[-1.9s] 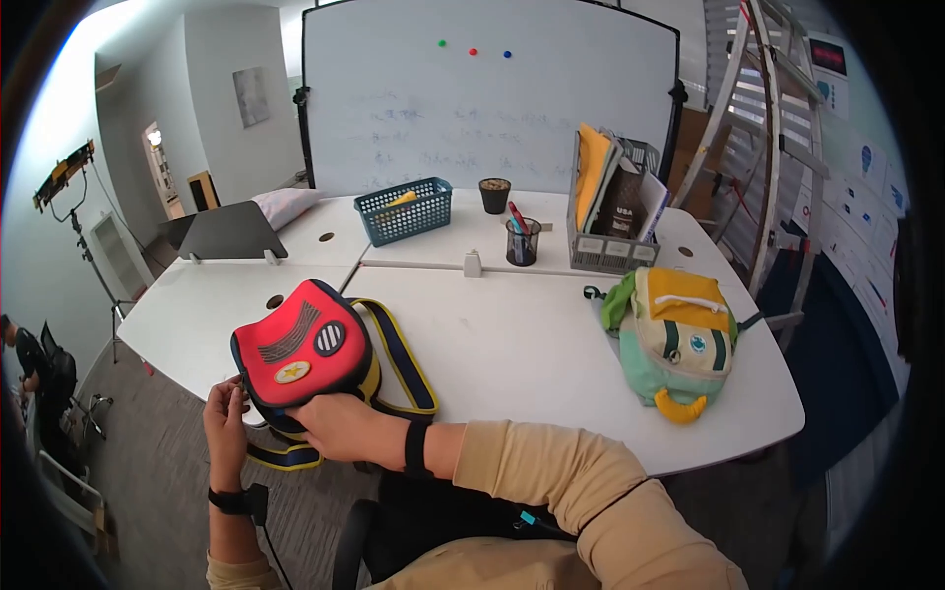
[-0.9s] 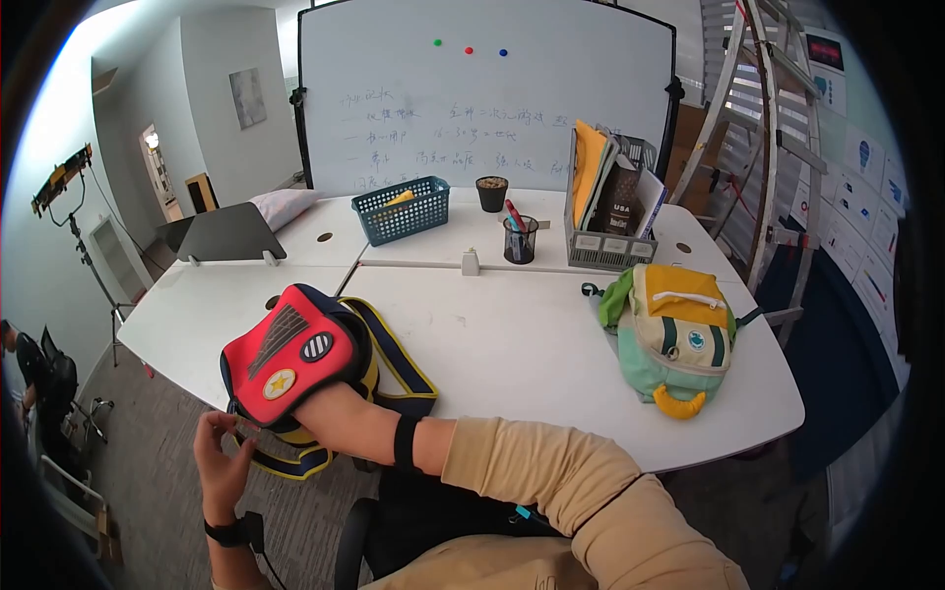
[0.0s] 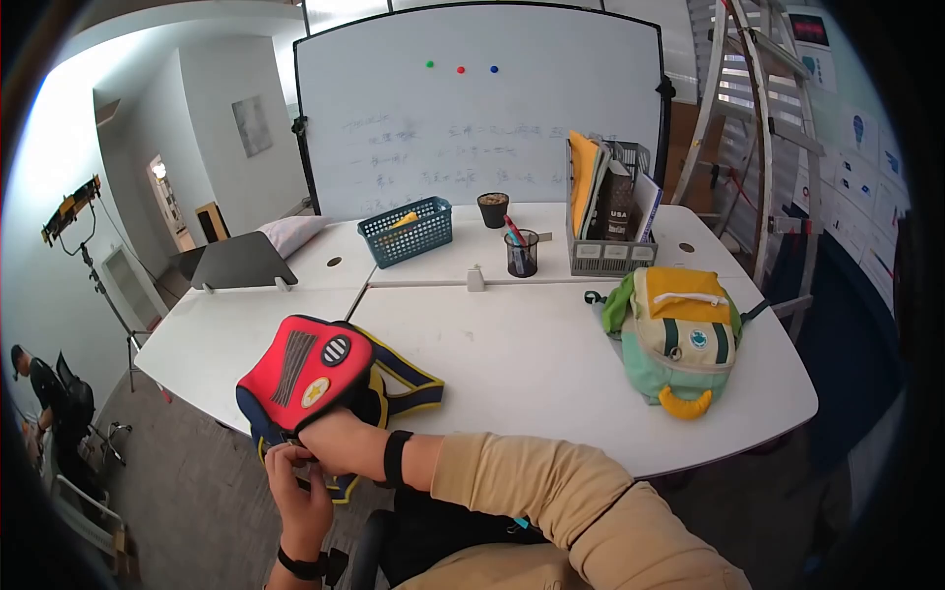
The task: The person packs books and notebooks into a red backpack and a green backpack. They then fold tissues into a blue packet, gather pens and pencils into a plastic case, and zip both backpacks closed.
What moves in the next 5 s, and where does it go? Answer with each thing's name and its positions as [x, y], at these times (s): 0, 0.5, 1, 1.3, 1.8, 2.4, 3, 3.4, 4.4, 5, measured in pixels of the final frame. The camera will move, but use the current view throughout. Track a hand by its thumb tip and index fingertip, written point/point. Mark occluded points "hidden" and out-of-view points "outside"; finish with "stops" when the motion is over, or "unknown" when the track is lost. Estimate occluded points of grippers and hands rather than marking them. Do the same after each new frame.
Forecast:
red and navy backpack: [307, 381] [307, 383] [305, 381] [307, 380] [307, 381] [308, 380] [308, 381] [308, 381] [348, 343] [345, 343]
left hand: [309, 468]/[302, 453] [255, 454]/[260, 438] [278, 445]/[270, 435] [268, 442]/[272, 439] [274, 431]/[280, 430] [268, 414]/[279, 430] [266, 415]/[273, 424] [258, 412]/[265, 420] [303, 339]/[300, 345] [369, 402]/[363, 393]
right hand: [318, 466]/[321, 447] [287, 449]/[295, 445] [287, 434]/[287, 431] [291, 438]/[294, 434] [295, 442]/[295, 426] [286, 442]/[282, 426] [304, 445]/[305, 430] [342, 430]/[346, 418] [382, 400]/[387, 383] [407, 370]/[411, 356]

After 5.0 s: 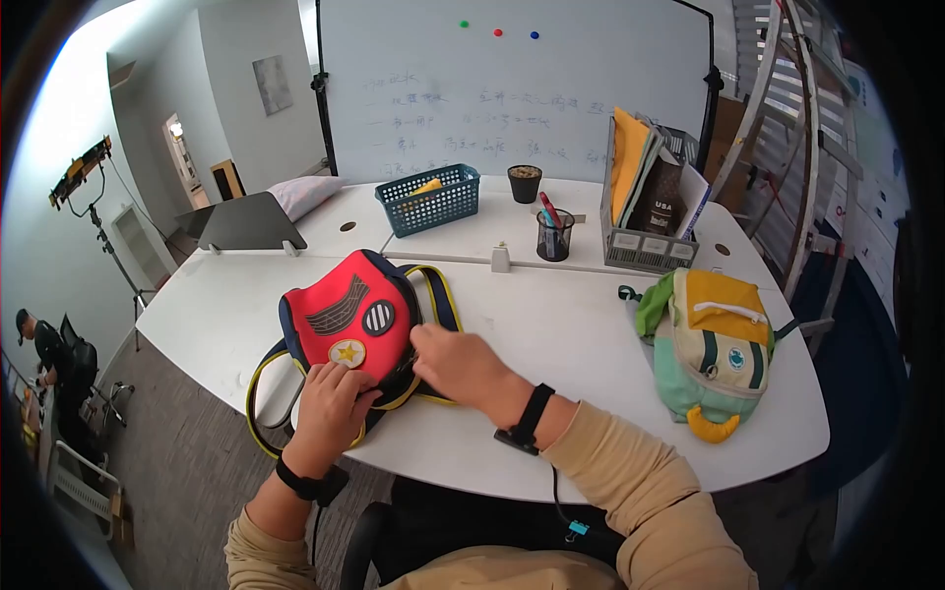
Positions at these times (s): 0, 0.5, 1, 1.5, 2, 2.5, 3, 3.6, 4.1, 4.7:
green and yellow backpack: [710, 347] [710, 347] [710, 347] [710, 347] [710, 347] [710, 347] [710, 347] [715, 349] [708, 338] [703, 323]
left hand: [374, 397]/[367, 388] [309, 404]/[304, 401] [373, 378]/[352, 360] [393, 390]/[379, 379] [387, 378]/[374, 363] [475, 361]/[469, 339] [661, 379]/[660, 340] [670, 391]/[690, 350] [545, 341]/[545, 313] [495, 315]/[498, 305]
right hand: [419, 363]/[425, 348] [431, 334]/[443, 326] [417, 344]/[431, 341] [433, 316]/[446, 315] [443, 293]/[458, 293] [570, 264]/[586, 269] [778, 339]/[768, 342] [765, 355]/[767, 348] [750, 331]/[765, 317] [563, 250]/[587, 222]

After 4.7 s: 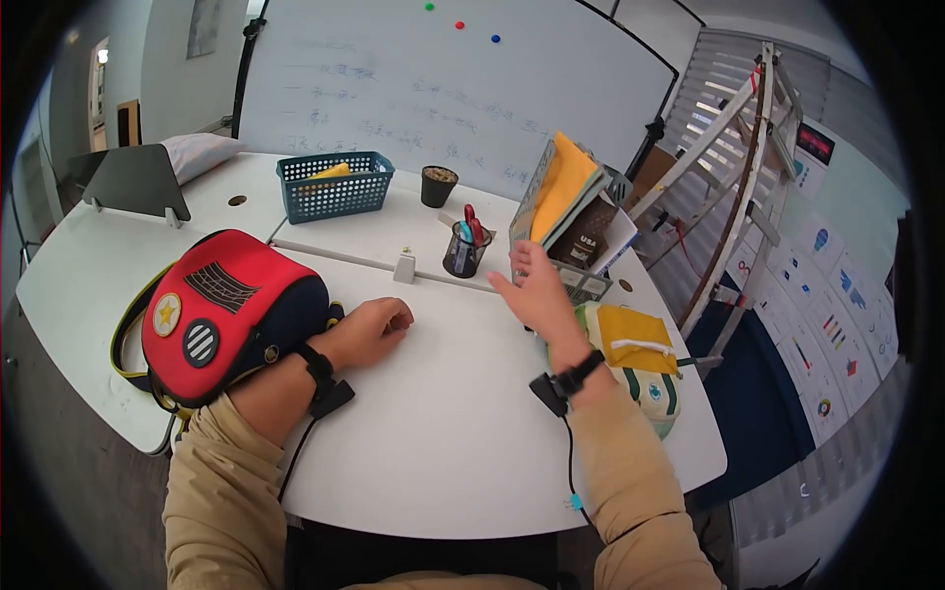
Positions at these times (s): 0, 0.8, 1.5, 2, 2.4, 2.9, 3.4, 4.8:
bunch of red and blue scissors: [471, 227] [470, 228] [482, 222] [532, 192] [435, 246] [391, 349] [399, 341] [411, 328]
left hand: [401, 335]/[406, 323] [403, 321]/[403, 315] [404, 321]/[405, 314] [401, 321]/[402, 315] [381, 291]/[380, 285] [373, 285]/[371, 280] [375, 292]/[375, 286] [388, 321]/[380, 314]
right hand: [490, 275]/[517, 247] [457, 243]/[474, 229] [470, 236]/[478, 237] [513, 187]/[509, 196] [420, 267]/[422, 259] [418, 341]/[396, 337] [444, 324]/[423, 313] [465, 242]/[465, 241]

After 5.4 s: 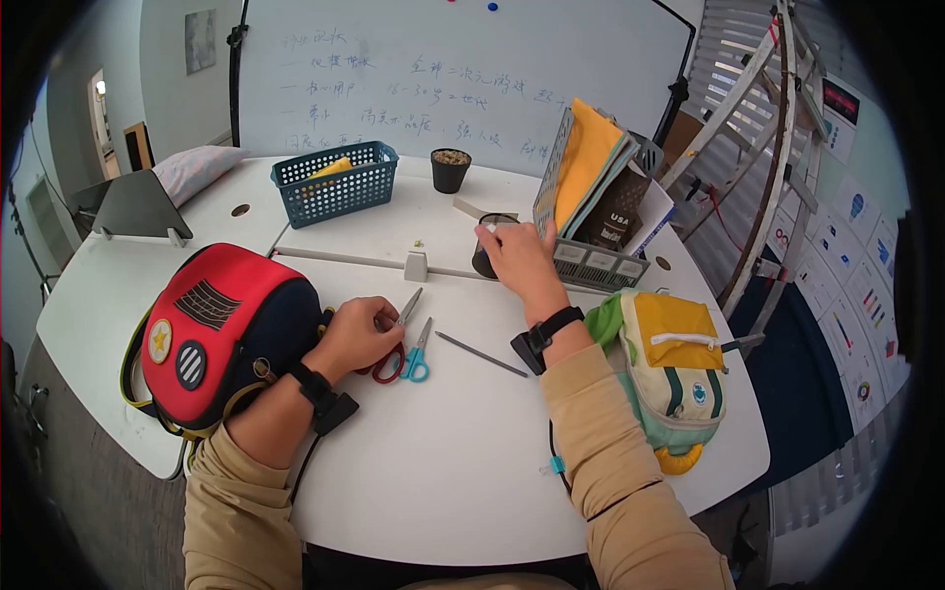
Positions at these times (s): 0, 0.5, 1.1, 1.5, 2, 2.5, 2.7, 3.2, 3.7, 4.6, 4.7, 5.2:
blue tissue packet: hidden [469, 226] [453, 363] [446, 359] [443, 363] [437, 381] [436, 381] [402, 347] [437, 379] [410, 351] [407, 347] [429, 368]
folded white tissue: hidden hidden hidden hidden hidden hidden [452, 378] [482, 327] [474, 345] [457, 384] stops
left hand: [399, 330]/[392, 322] [398, 327]/[389, 317] [444, 385]/[442, 358] [425, 365]/[431, 356] [426, 377]/[430, 355] [432, 365]/[440, 368] [424, 358]/[443, 379] [379, 322]/[412, 341] [424, 361]/[448, 367] [390, 332]/[413, 350] [386, 331]/[410, 346] [408, 345]/[435, 359]
right hand: [481, 230]/[496, 242] [472, 232]/[489, 211] [469, 355]/[473, 344] [486, 351]/[491, 346] [480, 366]/[470, 356] [459, 380]/[459, 367] [460, 380]/[461, 372] [503, 331]/[505, 327] [461, 375]/[458, 361] [518, 338]/[528, 335] [521, 335]/[531, 332] [467, 371]/[463, 359]

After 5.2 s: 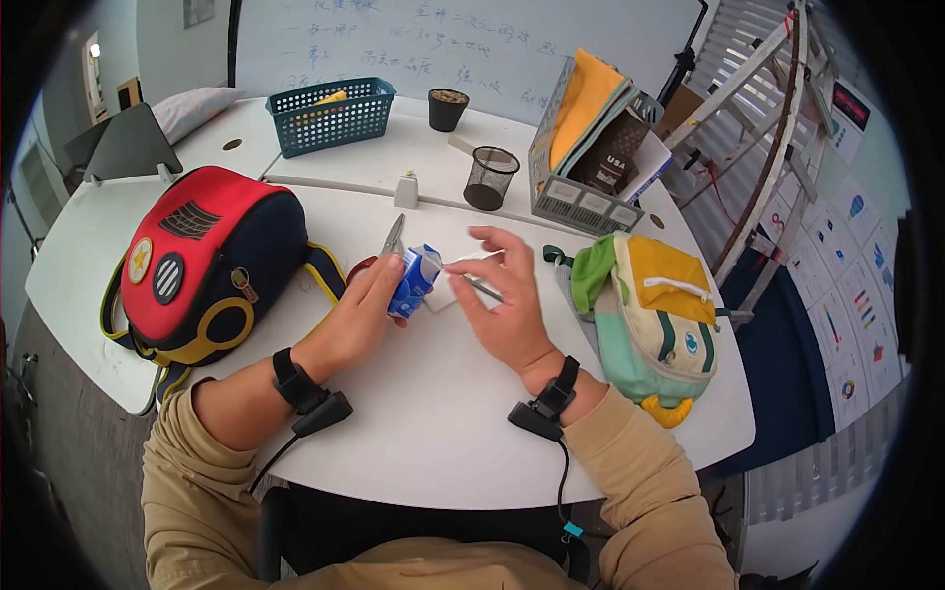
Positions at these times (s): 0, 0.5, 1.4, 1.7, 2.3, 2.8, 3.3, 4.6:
blue tissue packet: [413, 282] [425, 297] [407, 273] [427, 293] [419, 286] [405, 270] [428, 292] [434, 314]
folded white tissue: hidden hidden hidden hidden [448, 274] [494, 291] [475, 298] [475, 298]
left hand: [394, 255]/[420, 276] [417, 278]/[435, 288] [386, 251]/[412, 273] [413, 275]/[431, 279] [402, 268]/[422, 286] [383, 250]/[410, 272] [413, 279]/[431, 299] [428, 289]/[446, 298]
right hand: [454, 285]/[450, 271] [449, 299]/[450, 284] [475, 260]/[478, 240] [445, 293]/[443, 272] [465, 277]/[475, 271] [528, 257]/[535, 254] [449, 296]/[448, 278] [457, 282]/[453, 275]

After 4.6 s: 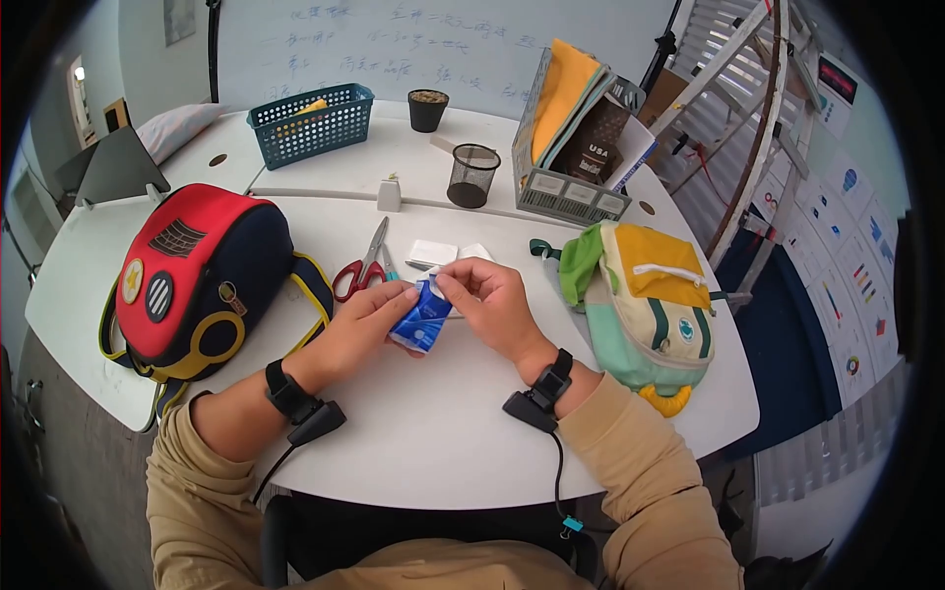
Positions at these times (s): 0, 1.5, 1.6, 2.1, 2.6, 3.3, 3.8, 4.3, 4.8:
blue tissue packet: [422, 316] [397, 225] stops
left hand: [411, 290]/[431, 299] [370, 255]/[381, 248] [369, 255]/[380, 248] [369, 256]/[379, 251] [365, 254]/[375, 251] [368, 256]/[378, 253] stops
right hand: [439, 282]/[436, 275] [474, 247]/[463, 259] [469, 246]/[464, 255] [681, 270]/[697, 265] [698, 280]/[709, 280] [615, 273]/[622, 273] [674, 277]/[662, 258] [650, 262]/[651, 256] [667, 266]/[662, 261]

